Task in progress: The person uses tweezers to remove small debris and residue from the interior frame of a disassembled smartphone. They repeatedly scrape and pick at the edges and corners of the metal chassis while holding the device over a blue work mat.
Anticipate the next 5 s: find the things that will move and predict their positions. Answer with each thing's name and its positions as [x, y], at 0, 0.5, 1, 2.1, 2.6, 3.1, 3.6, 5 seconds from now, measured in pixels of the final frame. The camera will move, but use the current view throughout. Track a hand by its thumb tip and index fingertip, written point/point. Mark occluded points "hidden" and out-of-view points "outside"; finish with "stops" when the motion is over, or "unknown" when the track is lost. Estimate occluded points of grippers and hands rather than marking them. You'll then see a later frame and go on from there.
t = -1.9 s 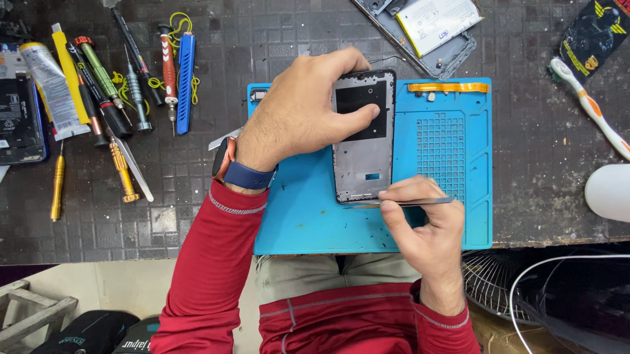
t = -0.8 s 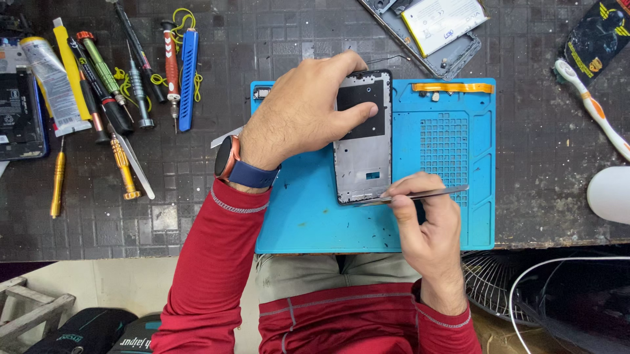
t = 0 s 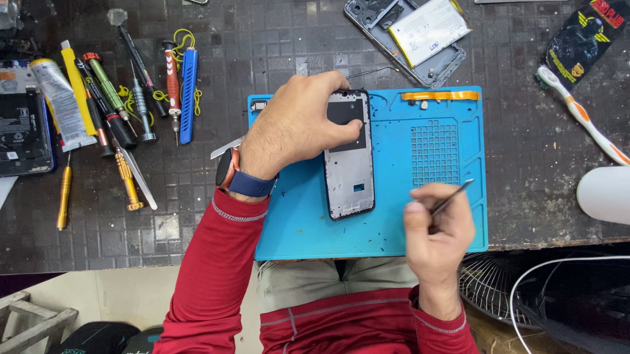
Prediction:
metal tweezers: [445, 202] [373, 219] [359, 223] [366, 219] [368, 208] [366, 219] [370, 204] [358, 217]
right hand: [414, 197]/[419, 191] [360, 218]/[362, 209] [359, 219]/[360, 214] [358, 220]/[360, 211] [366, 212]/[367, 203] [358, 218]/[360, 211] [370, 208]/[369, 200] [360, 219]/[357, 205]

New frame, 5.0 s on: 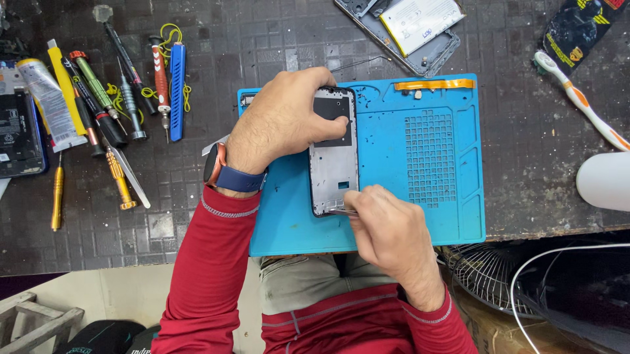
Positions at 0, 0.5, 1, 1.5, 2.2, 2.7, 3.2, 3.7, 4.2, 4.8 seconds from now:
smartphone metal chassis: [334, 151] [333, 156] [350, 174] [341, 163] stops
metal tweezers: [352, 211] [427, 202] [430, 186] [419, 190] [403, 191] stops
left hand: [342, 122]/[330, 87] [343, 127]/[336, 93] [355, 170]/[387, 112] [364, 153]/[389, 116] [367, 156]/[382, 122] [364, 156]/[378, 123] [362, 159]/[379, 122] [363, 158]/[378, 121] [362, 154]/[376, 117] [360, 156]/[373, 117]
right hand: [355, 213]/[351, 199] [417, 205]/[405, 192] [419, 182]/[412, 177] [393, 191]/[408, 180] [379, 194]/[393, 181] stops

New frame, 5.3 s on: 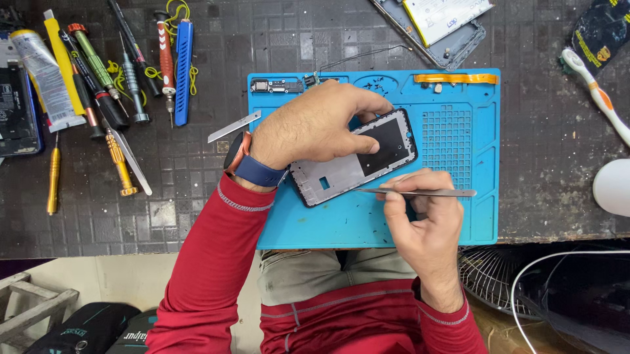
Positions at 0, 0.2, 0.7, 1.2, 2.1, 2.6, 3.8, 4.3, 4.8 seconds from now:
smartphone metal chassis: [354, 159] [355, 159] [354, 159] [355, 160] [355, 160] [367, 173] stops
metal tweezers: [415, 192] [400, 197] [407, 198] [401, 205] [388, 208] [406, 218] [384, 227] [370, 225] [368, 229]
left hand: [374, 149]/[389, 110] [373, 149]/[387, 112] [373, 149]/[385, 112] [374, 150]/[386, 112] [375, 151]/[381, 114] [393, 164]/[406, 132] [391, 166]/[398, 132] stops
right hand: [389, 192]/[402, 183] [377, 202]/[387, 192] [381, 198]/[393, 187] [373, 202]/[386, 196] [364, 210]/[373, 200] [381, 211]/[390, 207] [357, 224]/[366, 218] [347, 228]/[354, 216] [347, 234]/[356, 222]

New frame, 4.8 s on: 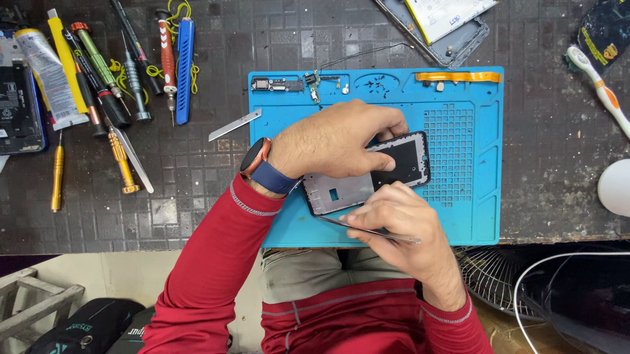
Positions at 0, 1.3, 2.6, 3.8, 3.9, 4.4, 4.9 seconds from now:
smartphone metal chassis: [366, 175] [366, 175] [345, 174] [328, 175] stops
metal tweezers: [369, 230] [410, 240] [458, 229] [449, 194] stops
left hand: [389, 168]/[398, 137] [390, 168]/[399, 138] [366, 169]/[389, 135] [347, 173]/[375, 139] stops
right hand: [348, 235]/[357, 223] [388, 226]/[396, 222] [443, 214]/[441, 215] [430, 194]/[442, 175] [439, 192]/[449, 181] [432, 190]/[447, 176] [433, 190]/[446, 178]

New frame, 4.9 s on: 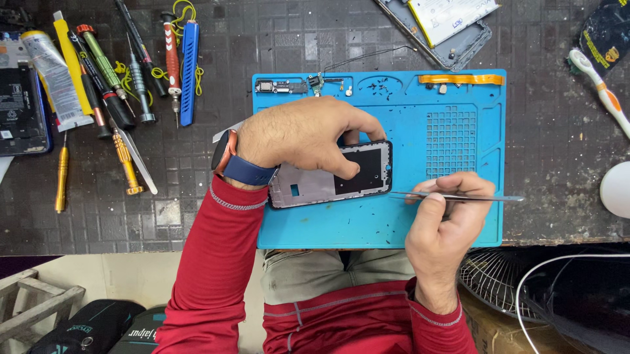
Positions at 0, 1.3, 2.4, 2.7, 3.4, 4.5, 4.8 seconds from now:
smartphone metal chassis: [330, 176] [330, 176] [333, 176] [332, 176] [332, 176] [332, 192] [330, 191]
metal tweezers: [456, 197] [449, 203] [447, 208] [444, 210] [476, 204] [397, 177] [431, 188]
left hand: [349, 176]/[380, 140] [352, 172]/[374, 136] [355, 172]/[366, 140] [354, 171]/[365, 139] [354, 172]/[364, 140] [360, 179]/[369, 148] [356, 177]/[362, 146]
right hand: [435, 191]/[449, 179] [427, 196]/[432, 190] [427, 195]/[432, 189] [421, 195]/[426, 191] [455, 198]/[445, 201] [401, 181]/[404, 179] [423, 182]/[421, 187]

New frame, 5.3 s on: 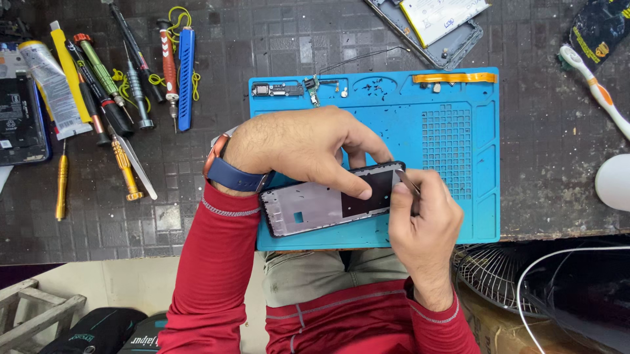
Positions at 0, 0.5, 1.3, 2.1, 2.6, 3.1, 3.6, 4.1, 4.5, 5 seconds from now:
smartphone metal chassis: [333, 200] [370, 137] [352, 131] [346, 134] [345, 134] [343, 134] [339, 143] stops
metal tweezers: [412, 190] [457, 181] [466, 205] [440, 194] [434, 194] [434, 196] [428, 194] [371, 196] [375, 196] [369, 194]
left hand: [364, 200]/[388, 171] [331, 137]/[345, 89] [358, 94]/[359, 60] [354, 116]/[347, 63] [350, 112]/[338, 70] [351, 110]/[339, 66] [341, 119]/[327, 79] [341, 120]/[331, 73] [342, 119]/[341, 76] [344, 124]/[344, 79]
right hand: [402, 182]/[405, 180] [441, 180]/[428, 182] [455, 202]/[446, 195] [423, 181]/[423, 188] [414, 180]/[415, 190] [413, 181]/[420, 193] [403, 186]/[408, 187] [364, 200]/[370, 196] [370, 200]/[375, 197] [365, 204]/[373, 191]

